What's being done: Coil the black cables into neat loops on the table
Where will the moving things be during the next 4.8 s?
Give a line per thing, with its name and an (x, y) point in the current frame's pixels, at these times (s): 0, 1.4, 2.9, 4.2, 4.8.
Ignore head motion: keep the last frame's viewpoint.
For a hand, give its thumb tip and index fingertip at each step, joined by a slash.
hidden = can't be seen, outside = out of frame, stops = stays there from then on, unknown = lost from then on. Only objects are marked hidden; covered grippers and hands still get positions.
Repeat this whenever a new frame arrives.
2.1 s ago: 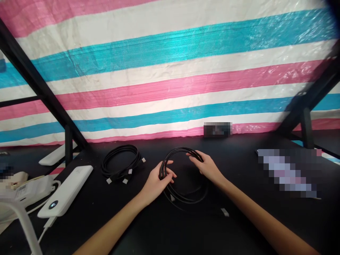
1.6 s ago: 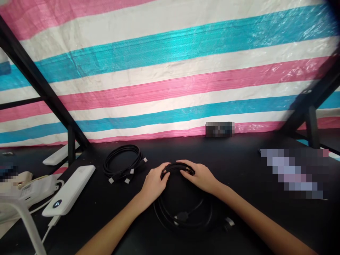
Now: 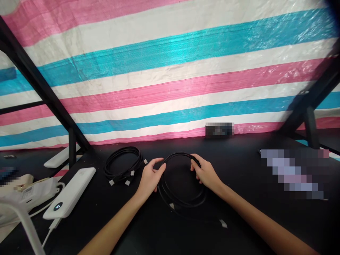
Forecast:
black HDMI cable: (182, 181) (184, 184) (178, 167) (180, 169) (181, 169)
black HDMI cable: (123, 163) (123, 163) (123, 163) (127, 143) (138, 159)
left hand: (166, 164)/(164, 160) (193, 223)/(185, 200) (167, 174)/(173, 179) (129, 148)/(132, 145) (148, 157)/(146, 151)
right hand: (191, 160)/(187, 156) (192, 165)/(187, 158) (181, 176)/(181, 182) stops

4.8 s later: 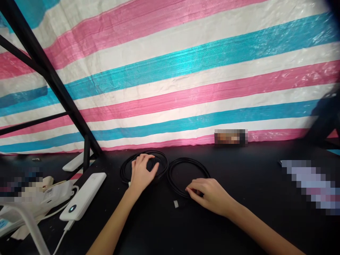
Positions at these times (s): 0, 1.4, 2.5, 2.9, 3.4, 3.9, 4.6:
black HDMI cable: (146, 166) (147, 167) (175, 175) (175, 175) (182, 182) (181, 187) (176, 172)
left hand: (156, 164)/(154, 158) (131, 150)/(135, 150) (153, 161)/(156, 163) (150, 155)/(155, 164) (157, 166)/(166, 176) (158, 166)/(165, 174) (145, 155)/(150, 164)
right hand: (190, 188)/(189, 195) (189, 185)/(188, 193) (198, 165)/(192, 163) (200, 162)/(194, 165) (201, 162)/(195, 164) (195, 171)/(193, 169) (203, 160)/(200, 158)

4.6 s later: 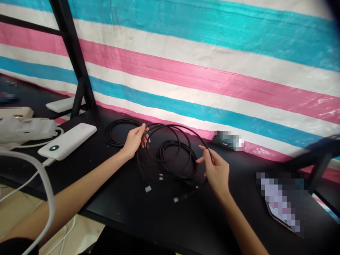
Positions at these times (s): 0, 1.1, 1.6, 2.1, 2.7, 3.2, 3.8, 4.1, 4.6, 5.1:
black HDMI cable: (173, 150) (177, 137) (180, 140) (178, 139) (179, 154) (180, 150) (186, 145) (178, 132) (185, 144) (170, 142)
left hand: (147, 123)/(148, 134) (133, 110)/(130, 125) (129, 108)/(126, 126) (125, 106)/(124, 124) (150, 123)/(146, 135) (151, 123)/(155, 131) (153, 123)/(147, 133) (125, 102)/(119, 108) (137, 113)/(137, 115) (148, 114)/(151, 121)
right hand: (204, 149)/(199, 147) (297, 154)/(279, 155) unknown

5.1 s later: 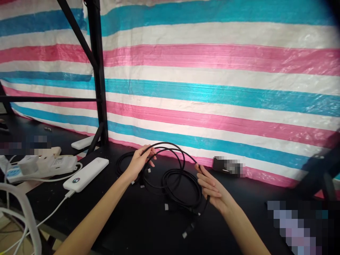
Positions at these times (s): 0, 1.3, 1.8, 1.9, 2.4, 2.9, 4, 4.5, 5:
black HDMI cable: (171, 169) (199, 160) (188, 143) (189, 147) (186, 145) (192, 154) (185, 148) (203, 160) (206, 168)
left hand: (154, 148)/(156, 152) (194, 136)/(190, 140) (146, 115)/(148, 115) (145, 118)/(145, 114) (117, 110)/(117, 104) (167, 115)/(163, 114) (191, 131)/(184, 133) (196, 137)/(198, 137) (201, 156)/(197, 146)
right hand: (202, 167)/(197, 166) (231, 135)/(217, 134) (258, 134)/(254, 133) (263, 136)/(262, 130) (277, 141)/(275, 125) (222, 136)/(220, 127) (181, 146)/(173, 137) (194, 139)/(189, 142) (203, 149)/(194, 142)

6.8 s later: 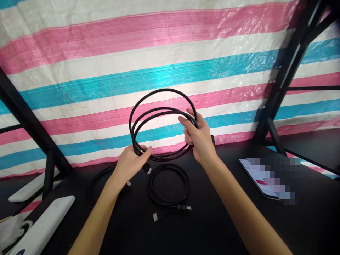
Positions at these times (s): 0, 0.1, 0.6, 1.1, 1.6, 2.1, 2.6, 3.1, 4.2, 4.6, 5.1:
black HDMI cable: (163, 127) (161, 127) (158, 137) (163, 171) (156, 168) (164, 151) (161, 138) (158, 143) (150, 156) (154, 161) (152, 158)
left hand: (153, 148)/(150, 158) (150, 148)/(149, 157) (143, 149)/(144, 149) (158, 144)/(156, 147) (139, 132)/(133, 152) (142, 134)/(139, 150) (143, 141)/(164, 146) (181, 163)/(184, 174) (136, 139)/(124, 153) (140, 134)/(132, 156) (138, 135)/(138, 136)
right hand: (180, 117)/(184, 112) (178, 117)/(184, 109) (169, 122)/(164, 119) (161, 137)/(157, 126) (160, 133)/(156, 139) (176, 118)/(175, 125) (186, 110)/(183, 118) (171, 123)/(173, 128) (152, 145)/(152, 153) (153, 142)/(155, 138) (154, 136)/(150, 145)

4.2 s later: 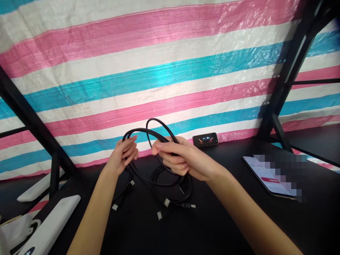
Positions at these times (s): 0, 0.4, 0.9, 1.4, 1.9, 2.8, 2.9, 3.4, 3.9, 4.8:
black HDMI cable: (153, 154) (157, 160) (155, 156) (157, 154) (152, 147) (155, 149) (155, 150) (157, 150) (159, 149) (164, 169)
left hand: (139, 138)/(128, 152) (143, 134)/(136, 155) (141, 134)/(141, 135) (147, 138)/(136, 130) (136, 130)/(125, 151) (138, 137)/(126, 150) (137, 137)/(126, 149) (138, 136)/(131, 145) (144, 140)/(138, 147) (152, 163)/(152, 168)
right hand: (155, 144)/(155, 152) (156, 141)/(157, 137) (157, 135)/(153, 144) (163, 130)/(158, 142) (170, 123)/(166, 129) (168, 129)/(171, 135) (168, 130)/(170, 135) (175, 125)/(180, 134) (173, 133)/(182, 139) (183, 169)/(184, 175)

